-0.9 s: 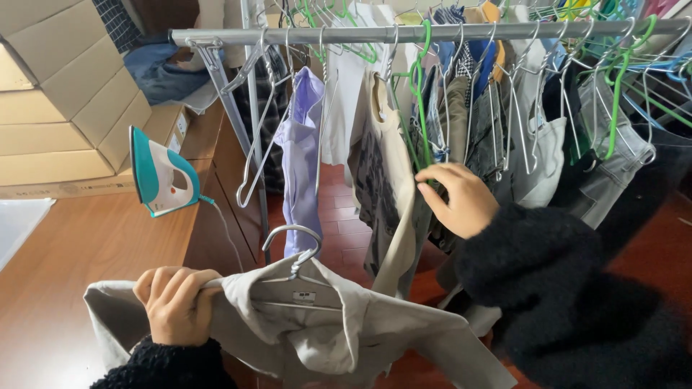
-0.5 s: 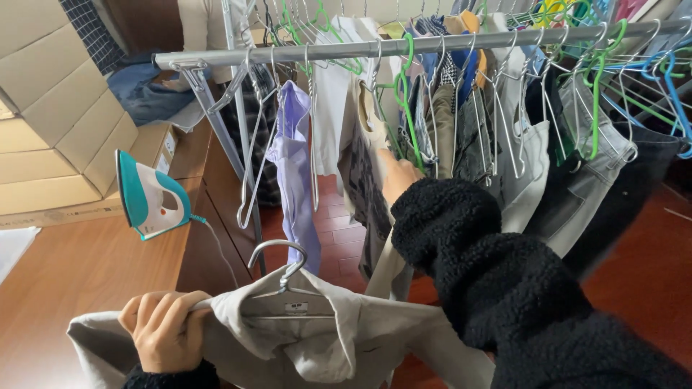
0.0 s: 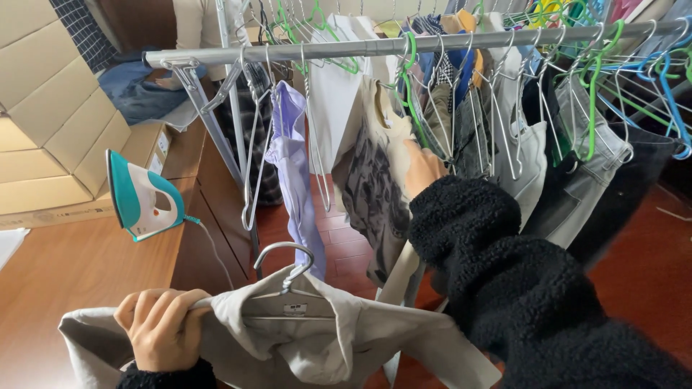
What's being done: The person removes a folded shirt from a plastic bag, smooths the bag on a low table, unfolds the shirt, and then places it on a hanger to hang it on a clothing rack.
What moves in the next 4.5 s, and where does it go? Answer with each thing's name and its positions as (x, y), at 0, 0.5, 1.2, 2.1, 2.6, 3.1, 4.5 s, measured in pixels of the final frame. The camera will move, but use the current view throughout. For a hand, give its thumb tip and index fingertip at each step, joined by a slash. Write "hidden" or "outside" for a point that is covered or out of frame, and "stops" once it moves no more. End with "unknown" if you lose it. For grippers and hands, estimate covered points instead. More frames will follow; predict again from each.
light grey collared shirt on metal hanger: (301, 337) (306, 333) (298, 332) (266, 346) (285, 344) (285, 340) (279, 328)
beige patterned top on hanger: (384, 184) (399, 183) (391, 174) (404, 145) (404, 145) (387, 180) (416, 153)
empty silver wire hanger: (317, 138) (317, 138) (317, 138) (322, 133) (387, 123) (387, 130) (421, 131)
lavender garment on hanger: (293, 175) (293, 175) (293, 175) (293, 175) (293, 175) (293, 175) (305, 190)
left hand: (205, 302)/(205, 298) (210, 296)/(212, 293) (204, 298)/(205, 292) (164, 324)/(162, 319) (183, 311)/(185, 307) (188, 307)/(190, 303) (186, 300)/(187, 297)
right hand: (418, 166)/(406, 142) (432, 163)/(421, 138) (418, 166)/(412, 152) (343, 157)/(333, 143) (399, 145)/(390, 130) (409, 141)/(401, 130) (340, 170)/(350, 167)

